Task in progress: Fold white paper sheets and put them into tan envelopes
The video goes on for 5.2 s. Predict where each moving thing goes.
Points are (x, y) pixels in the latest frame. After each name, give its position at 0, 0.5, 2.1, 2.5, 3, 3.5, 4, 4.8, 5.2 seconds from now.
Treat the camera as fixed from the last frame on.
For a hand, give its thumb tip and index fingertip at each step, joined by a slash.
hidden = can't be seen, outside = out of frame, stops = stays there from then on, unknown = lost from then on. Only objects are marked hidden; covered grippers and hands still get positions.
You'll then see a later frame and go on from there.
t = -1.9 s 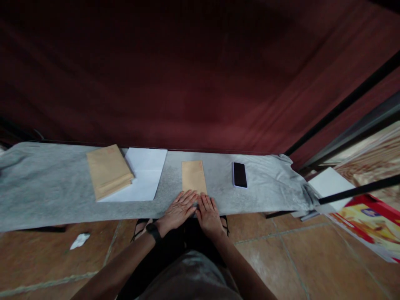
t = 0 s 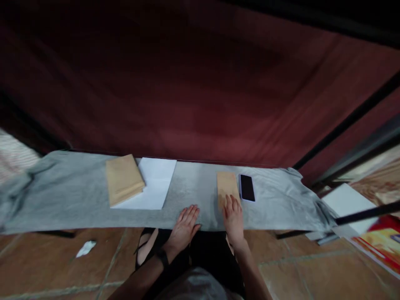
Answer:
white paper sheet: (153, 183) (153, 183) (152, 182) (187, 194) (191, 196) stops
left hand: (199, 225)/(201, 212) (167, 206)/(165, 194) (155, 202)/(156, 203) (199, 226)/(204, 220) (191, 215)/(190, 204) (194, 206)/(197, 194) (189, 184)/(188, 176) (191, 224)/(193, 208) (175, 222)/(184, 215)
right hand: (225, 208)/(227, 198) (214, 217)/(215, 205) (215, 212)/(216, 203) (202, 204)/(199, 203) (209, 204)/(208, 200) (191, 200)/(190, 191) (199, 183)/(202, 177) (195, 200)/(196, 189) (204, 228)/(201, 213)

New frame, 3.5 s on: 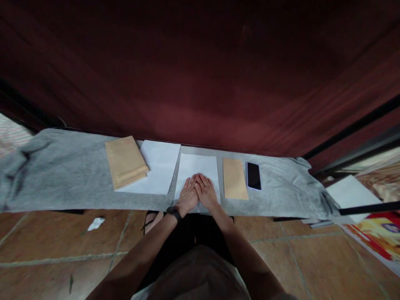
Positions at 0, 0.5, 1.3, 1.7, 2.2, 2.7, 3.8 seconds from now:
white paper sheet: (198, 178) (198, 178) (198, 178) (198, 178) (196, 180) (217, 156) (196, 181)
left hand: (199, 191)/(202, 180) (194, 169)/(192, 161) (196, 209)/(198, 194) (180, 207)/(189, 200) (175, 191)/(169, 176) (188, 181)/(196, 186) unknown
right hand: (196, 185)/(195, 176) (203, 169)/(206, 162) (200, 185)/(200, 175) (210, 213)/(207, 198) (222, 194)/(216, 190) (237, 181)/(236, 179) (208, 201)/(207, 204)

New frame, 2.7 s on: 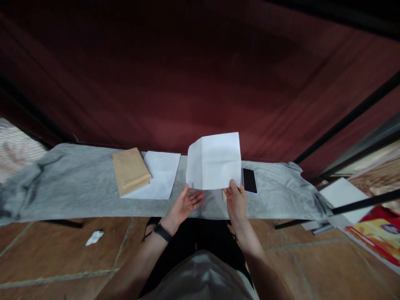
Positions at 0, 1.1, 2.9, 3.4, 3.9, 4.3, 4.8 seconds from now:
white paper sheet: (214, 162) (196, 186) (199, 184) (199, 184) (199, 187) (198, 189) (198, 190)
right hand: (231, 182)/(231, 180) (208, 204)/(206, 208) (212, 206)/(211, 212) (213, 208)/(212, 212) (224, 218)/(221, 206) (221, 215)/(210, 203) (220, 213)/(210, 205)

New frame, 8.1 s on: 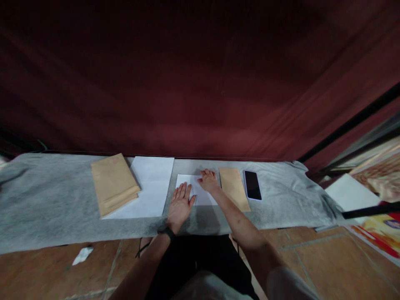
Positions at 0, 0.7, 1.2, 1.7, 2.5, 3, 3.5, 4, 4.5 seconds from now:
white paper sheet: (196, 189) (199, 186) (197, 194) (198, 194) (198, 194) (198, 193) (202, 189) (196, 194) (195, 201)
left hand: (194, 197)/(191, 186) (176, 190)/(175, 183) (187, 203)/(182, 192) (198, 203)/(195, 191) (196, 188)/(194, 178) (190, 194)/(187, 187) (193, 186)/(191, 186) (180, 199)/(189, 192) (182, 211)/(194, 207)
right hand: (200, 180)/(199, 173) (208, 178)/(208, 181) (207, 201)/(208, 188) (204, 200)/(202, 191) (202, 198)/(203, 186) (211, 189)/(211, 182) unknown

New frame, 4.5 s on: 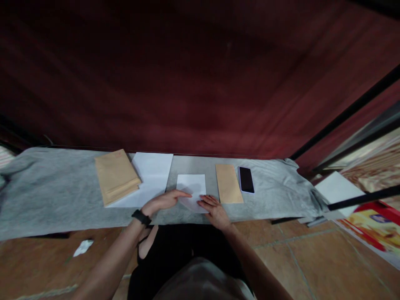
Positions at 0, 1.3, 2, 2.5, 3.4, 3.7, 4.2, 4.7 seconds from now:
left hand: (180, 201)/(191, 198) (178, 218)/(183, 204) (178, 214)/(189, 201) (181, 215)/(188, 204) (181, 216)/(189, 203) (194, 212)/(197, 200) (182, 216)/(179, 200) (178, 219)/(181, 205)
right hand: (207, 212)/(197, 203) (203, 215)/(197, 204) (190, 199)/(187, 190) (181, 196)/(176, 189) (198, 216)/(194, 204) (197, 220)/(195, 205) stops

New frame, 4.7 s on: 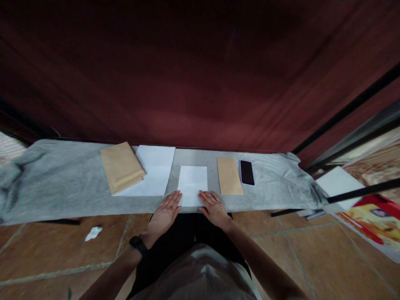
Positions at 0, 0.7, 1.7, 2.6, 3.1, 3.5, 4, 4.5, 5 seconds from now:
white paper sheet: (193, 185) (193, 186) (196, 187) (195, 185) (195, 185) (196, 184) (196, 185) (198, 185) (195, 177)
left hand: (180, 208)/(183, 196) (177, 206)/(184, 198) (181, 198)/(182, 200) (181, 190)/(183, 185) (182, 191)/(185, 186) (198, 189)/(197, 180) (192, 191)/(187, 179) (193, 191)/(188, 180) (193, 181)/(194, 178)
right hand: (201, 209)/(197, 197) (201, 206)/(197, 197) (209, 197)/(207, 198) (208, 189)/(210, 180) (198, 193)/(199, 182) (199, 194)/(199, 183) (202, 194)/(207, 183) (209, 187)/(207, 186) (208, 178)/(206, 177)

